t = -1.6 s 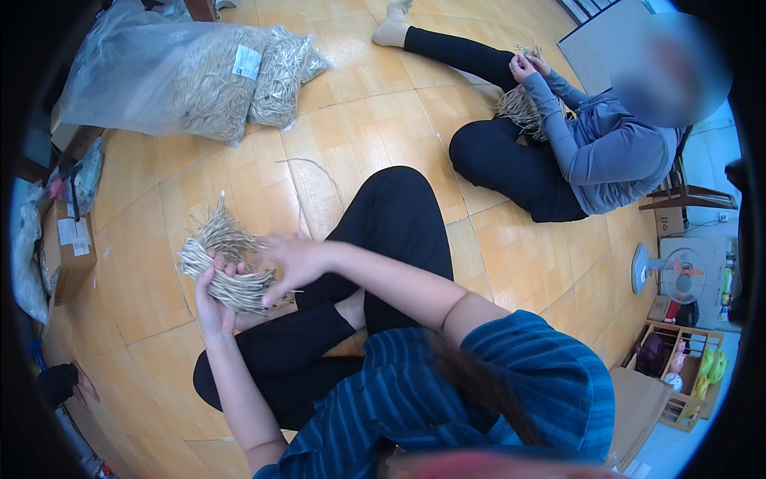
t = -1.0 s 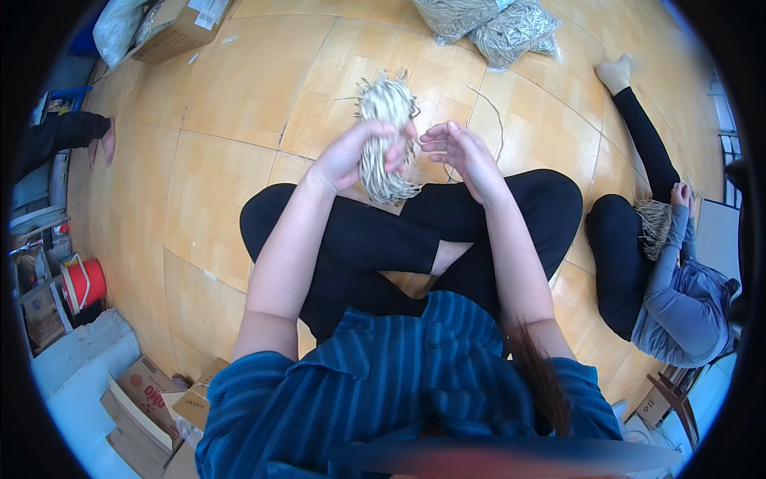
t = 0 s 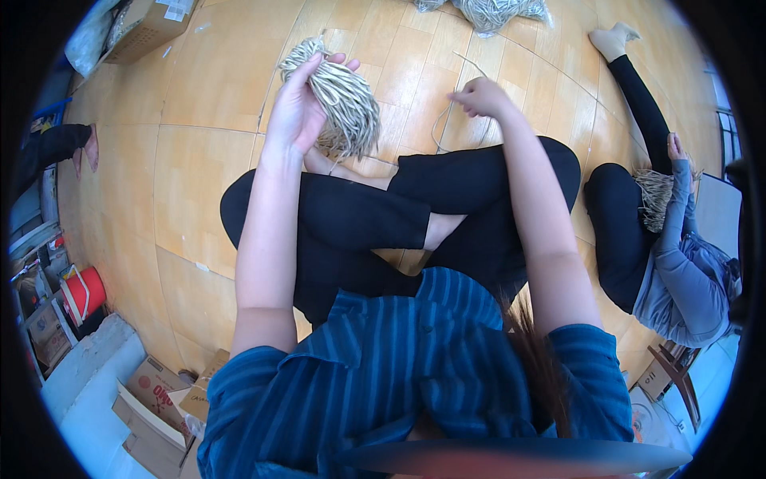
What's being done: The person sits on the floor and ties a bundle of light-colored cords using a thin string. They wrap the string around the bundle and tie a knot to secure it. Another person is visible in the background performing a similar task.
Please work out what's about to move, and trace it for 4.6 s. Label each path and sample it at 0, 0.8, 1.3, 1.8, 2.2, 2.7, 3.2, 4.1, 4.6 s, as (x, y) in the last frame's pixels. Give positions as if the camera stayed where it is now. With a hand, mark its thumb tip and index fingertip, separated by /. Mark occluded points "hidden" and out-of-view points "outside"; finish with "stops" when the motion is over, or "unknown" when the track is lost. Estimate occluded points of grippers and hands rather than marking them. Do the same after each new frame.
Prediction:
bundle of light-colored cords: (333, 91) (368, 102) (331, 94) (355, 99) (354, 98) (362, 110) (397, 100) (400, 57) (399, 65)
thin tying string: (455, 98) (373, 7) (373, 84) (375, 85) (375, 105) (430, 48) (442, 54) (450, 68) (438, 82)
left hand: (307, 56)/(335, 57) (323, 58)/(384, 64) (319, 62)/(326, 63) (353, 71)/(363, 69) (352, 92)/(354, 79) (329, 78)/(345, 82) (399, 66)/(399, 70) (421, 50)/(405, 37) (429, 69)/(415, 58)
right hand: (450, 100)/(464, 107) outside (402, 91)/(395, 83) (392, 93)/(392, 82) (379, 112)/(372, 130) (465, 66)/(454, 73) (429, 88)/(428, 100) (480, 72)/(473, 87) (464, 88)/(455, 103)

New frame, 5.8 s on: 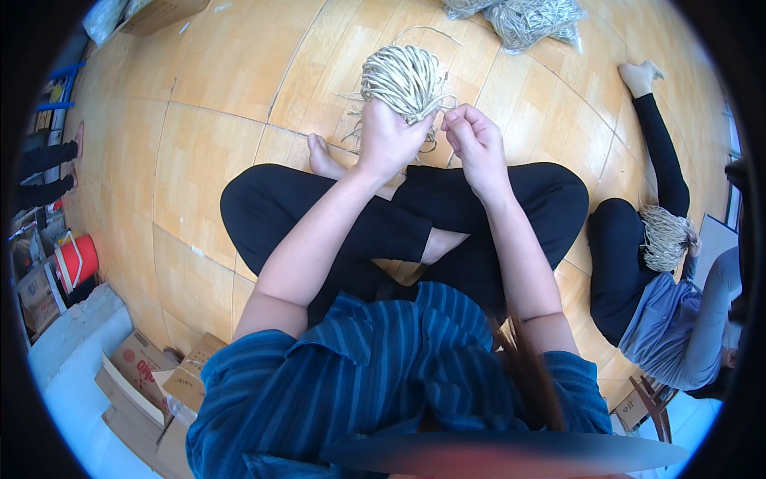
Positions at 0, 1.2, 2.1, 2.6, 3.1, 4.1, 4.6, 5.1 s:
bundle of light-colored cords: (400, 89) (415, 112) (325, 80) (336, 74) (336, 76) (372, 85) (387, 124) (382, 111)
thin tying string: (439, 108) (446, 103) (290, 72) (296, 66) (300, 67) (408, 72) (420, 95) (402, 75)
left hand: (433, 109)/(430, 87) (435, 108)/(439, 108) (272, 51)/(316, 33) (278, 49)/(322, 28) (278, 49)/(322, 28) (378, 64)/(396, 58) (391, 106)/(370, 104) (373, 60)/(396, 64)
right hand: (451, 117)/(443, 128) (457, 95)/(453, 99) unknown

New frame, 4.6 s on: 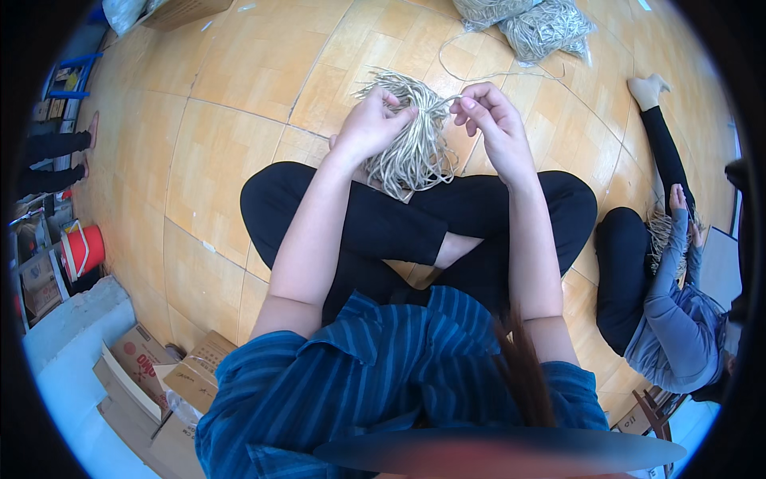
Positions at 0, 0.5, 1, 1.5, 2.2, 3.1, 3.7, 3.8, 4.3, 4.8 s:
bundle of light-colored cords: (407, 129) (405, 115) (385, 84) (385, 85) (386, 87) (391, 88) (401, 99) (411, 93) (413, 102) (404, 95)
thin tying string: (440, 102) (425, 81) (428, 91) (428, 105) (428, 107) (431, 107) (433, 112) (433, 110) (428, 103) (417, 106)
left hand: (412, 112)/(391, 109) (399, 66)/(419, 72) (426, 96)/(409, 70) (425, 90)/(409, 70) (426, 91)/(415, 73) (429, 92)/(419, 77) (426, 103)/(417, 77) (424, 95)/(413, 71) (417, 95)/(413, 81) (411, 93)/(406, 77)
right hand: (468, 99)/(462, 102) (464, 81)/(454, 83) (446, 100)/(438, 105) (447, 112)/(442, 121) (442, 119)/(436, 126) (446, 112)/(430, 129) (438, 122)/(432, 131) (443, 121)/(442, 127) (438, 111)/(434, 122) (425, 115)/(422, 130)

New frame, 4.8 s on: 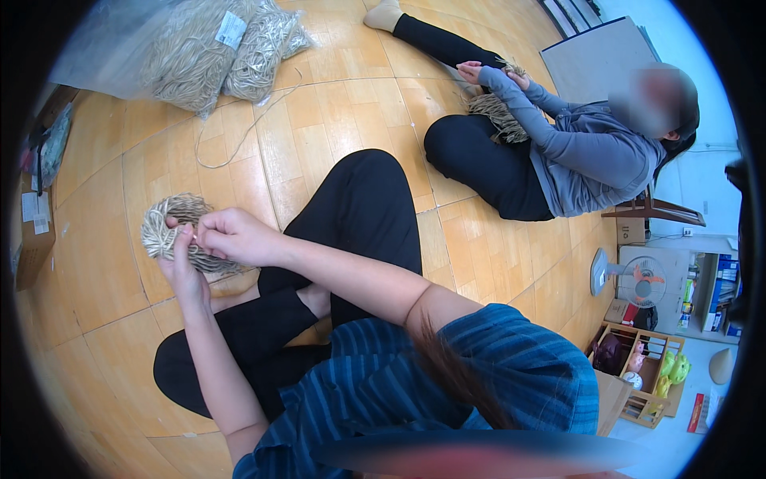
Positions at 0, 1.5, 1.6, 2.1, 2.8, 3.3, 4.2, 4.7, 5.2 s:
bundle of light-colored cords: (182, 232) (183, 243) (170, 243) (172, 233) (193, 243) (170, 239) (186, 236) (193, 240) (178, 236)
thin tying string: (193, 235) (205, 236) (202, 233) (215, 236) (209, 220) (205, 216) (224, 227) (211, 214) (222, 223)
left hand: (184, 227)/(173, 218) (194, 228)/(176, 220) (194, 221)/(171, 217) (205, 218)/(192, 216) (202, 221)/(194, 210) (203, 213)/(197, 216) (219, 221)/(200, 211) (208, 225)/(199, 207) (221, 216)/(214, 217)
right hand: (200, 239)/(207, 250) (213, 238)/(213, 246) (213, 231)/(212, 241) (227, 232)/(229, 245) (213, 225)/(217, 232) (223, 217)/(225, 234) (242, 246)/(243, 262) (230, 219)/(239, 230) (238, 219)/(238, 236)

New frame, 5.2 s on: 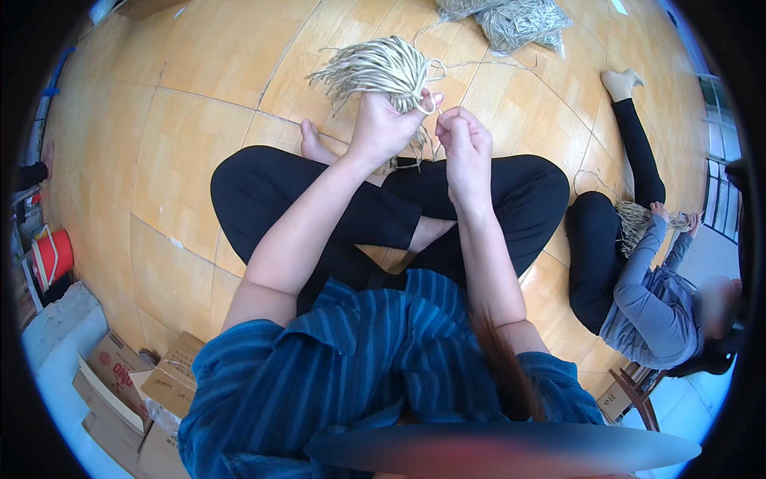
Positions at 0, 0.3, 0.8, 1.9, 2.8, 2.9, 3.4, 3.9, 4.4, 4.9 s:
bundle of light-colored cords: (381, 77) (400, 81) (383, 94) (392, 104) (403, 104) (400, 100) (388, 97) (333, 84) (363, 83) (377, 85)
thin tying string: (432, 105) (439, 111) (415, 84) (411, 81) (426, 74) (422, 79) (415, 87) (374, 71) (412, 43) (408, 66)
left hand: (438, 100)/(427, 95) (438, 98)/(424, 80) (405, 67)/(408, 68) (392, 76)/(400, 77) (413, 77)/(420, 84) (416, 80)/(419, 83) (416, 76)/(414, 76) (337, 38)/(341, 38) (368, 49)/(378, 49) (416, 82)/(399, 67)
right hand: (449, 117)/(437, 128) (460, 123)/(447, 132) (426, 95)/(427, 89) (424, 96)/(428, 97) (442, 79)/(436, 77) (441, 84)/(435, 82) (436, 96)/(424, 100) (434, 121)/(424, 127) (454, 103)/(443, 112) (418, 96)/(414, 104)

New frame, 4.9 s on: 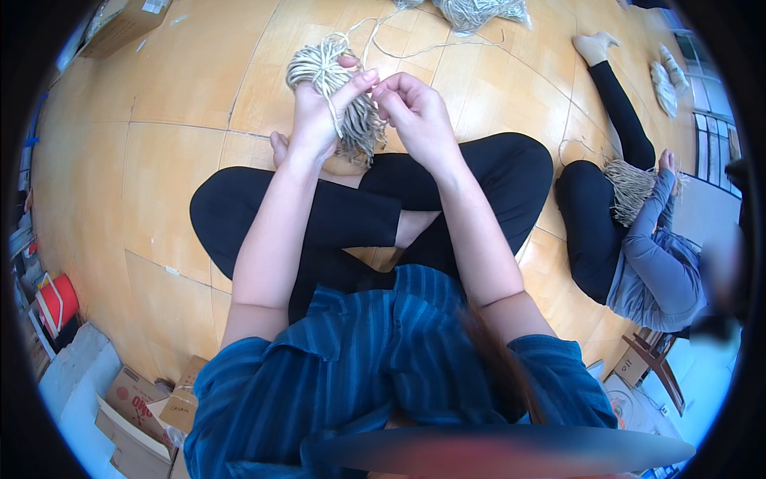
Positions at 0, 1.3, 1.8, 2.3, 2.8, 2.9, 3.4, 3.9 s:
bundle of light-colored cords: (335, 86) (353, 92) (353, 88) (354, 97) (361, 96) (359, 97) (352, 100) (359, 107)
thin tying string: (363, 62) (399, 101) (399, 92) (371, 88) (376, 83) (374, 82) (374, 57) (365, 80)
left hand: (373, 77)/(355, 65) (388, 99)/(385, 77) (379, 98)/(371, 70) (366, 86)/(355, 78) (368, 87)/(360, 77) (367, 86)/(361, 76) (348, 80)/(351, 74) (369, 95)/(372, 85)
right hand: (377, 91)/(375, 100) (404, 125)/(399, 136) (402, 131)/(396, 140) (384, 113)/(382, 116) (386, 103)/(387, 105) (387, 101)/(388, 103) (415, 75)/(415, 77) (397, 89)/(406, 85)

